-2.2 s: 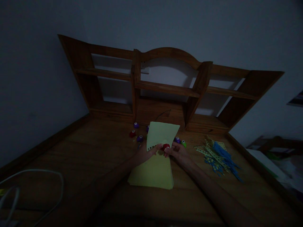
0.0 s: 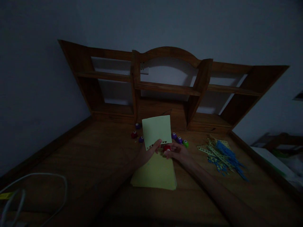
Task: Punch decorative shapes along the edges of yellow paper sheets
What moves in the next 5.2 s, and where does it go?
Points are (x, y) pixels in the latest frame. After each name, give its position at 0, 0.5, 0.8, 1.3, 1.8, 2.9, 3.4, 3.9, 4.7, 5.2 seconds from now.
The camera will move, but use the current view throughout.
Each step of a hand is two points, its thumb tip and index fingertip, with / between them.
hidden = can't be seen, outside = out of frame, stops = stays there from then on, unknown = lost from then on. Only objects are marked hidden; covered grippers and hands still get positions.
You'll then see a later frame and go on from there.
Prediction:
red craft punch: (167, 148) (168, 147) (168, 147) (169, 146) (170, 147) (170, 147) (171, 148) (170, 146) (170, 144) (176, 143)
small yellow paper sheet: (157, 131) (159, 131) (159, 132) (161, 134) (161, 134) (161, 133) (160, 135) (160, 135) (151, 130) (149, 129)
left hand: (160, 140)/(159, 146) (163, 143)/(160, 144) (162, 143)/(160, 143) (163, 145)/(160, 145) (163, 146)/(161, 145) (163, 146)/(161, 144) (165, 148)/(164, 148) (163, 145)/(162, 150) (158, 136)/(158, 145) (156, 135)/(156, 144)

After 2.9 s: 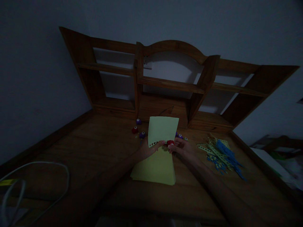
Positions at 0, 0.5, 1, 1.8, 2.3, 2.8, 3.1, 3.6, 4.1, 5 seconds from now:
red craft punch: (170, 144) (172, 144) (171, 143) (171, 140) (176, 140) (174, 141) (170, 143) (171, 143) (170, 142) (170, 150)
small yellow paper sheet: (163, 129) (161, 131) (161, 131) (153, 125) (151, 125) (157, 135) stops
left hand: (164, 142)/(162, 141) (166, 144)/(164, 144) (163, 142)/(162, 146) (159, 133)/(158, 141) (157, 131)/(157, 140) (167, 144)/(165, 146) (166, 143)/(166, 140) (167, 145)/(170, 144) (166, 144)/(169, 144) (159, 133)/(159, 133)

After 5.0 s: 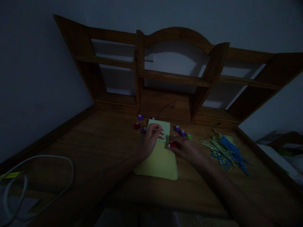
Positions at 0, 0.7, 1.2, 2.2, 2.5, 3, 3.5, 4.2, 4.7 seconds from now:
red craft punch: (172, 145) (175, 132) (174, 136) (173, 137) (173, 137) (172, 138) (172, 139) (167, 148) (169, 143)
left hand: (161, 128)/(161, 129) (159, 129)/(159, 129) (168, 136)/(169, 135) (168, 138)/(170, 136) (169, 139)/(171, 137) (167, 139)/(170, 141) (158, 129)/(158, 125) (156, 128)/(156, 124) (155, 128)/(155, 124)
right hand: (172, 146)/(171, 142) (176, 134)/(175, 132) (178, 133)/(174, 131) (176, 136)/(174, 133) (176, 135)/(174, 133) (175, 136)/(173, 134) (173, 142)/(170, 135) (166, 151)/(161, 143) (167, 148)/(164, 145)

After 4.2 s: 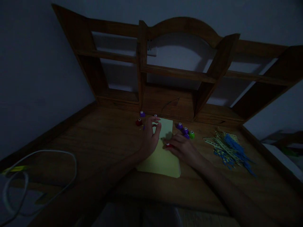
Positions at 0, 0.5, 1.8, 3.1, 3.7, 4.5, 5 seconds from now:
red craft punch: (170, 146) (172, 140) (179, 135) (181, 136) (171, 145) (178, 131) (179, 133)
left hand: (160, 124)/(159, 121) (159, 125)/(159, 120) (175, 140)/(177, 136) (174, 141)/(178, 138) (157, 122)/(157, 120) (159, 123)/(159, 121) (174, 136)/(172, 132)
right hand: (169, 148)/(164, 140) (170, 146)/(167, 142) (181, 132)/(178, 130) (184, 134)/(178, 130) (172, 147)/(170, 141) (183, 130)/(180, 129) (182, 130)/(177, 130)

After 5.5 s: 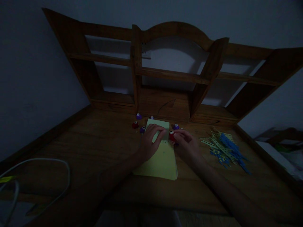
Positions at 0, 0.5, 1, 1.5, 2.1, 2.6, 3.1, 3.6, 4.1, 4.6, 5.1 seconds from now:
red craft punch: (172, 136) (169, 140) (173, 135) (173, 137) (175, 137) (173, 138) (174, 139) (173, 140) (174, 143) (167, 151) (164, 152)
left hand: (165, 134)/(166, 133) (154, 125)/(159, 127) (169, 136)/(168, 135) (170, 140)/(172, 139) (170, 139)/(172, 139) (170, 139)/(169, 139) (169, 140)/(170, 141) (166, 136)/(167, 135) (152, 125)/(157, 126) (157, 125)/(160, 128) (162, 132)/(164, 133)
right hand: (176, 136)/(175, 133) (167, 144)/(167, 140) (177, 133)/(173, 133) (176, 133)/(171, 135) (176, 134)/(174, 136) (175, 136)/(172, 138) (174, 139)/(172, 139) (176, 137)/(172, 138) (169, 148)/(171, 142) (162, 155)/(165, 151) (171, 152)/(169, 131)

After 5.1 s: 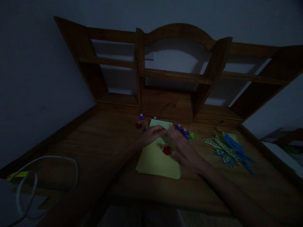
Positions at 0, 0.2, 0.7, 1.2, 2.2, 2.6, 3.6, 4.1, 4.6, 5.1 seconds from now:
red craft punch: (167, 150) (167, 150) (167, 150) (169, 152) (176, 135) (178, 137) (183, 139) (182, 141) (182, 144) (181, 143)
left hand: (165, 132)/(167, 133) (146, 114)/(154, 121) (139, 117)/(143, 120) (147, 118)/(150, 122) (169, 134)/(169, 132) (175, 138)/(173, 136) (176, 142)/(177, 140) (178, 143)/(178, 142) (176, 143)/(176, 145) (173, 142)/(174, 143)
right hand: (174, 151)/(172, 131) (169, 157)/(168, 133) (165, 160)/(166, 134) (167, 159)/(163, 151) (174, 141)/(176, 131) (177, 141)/(179, 133) (180, 143)/(185, 135) (180, 146)/(183, 137) stops

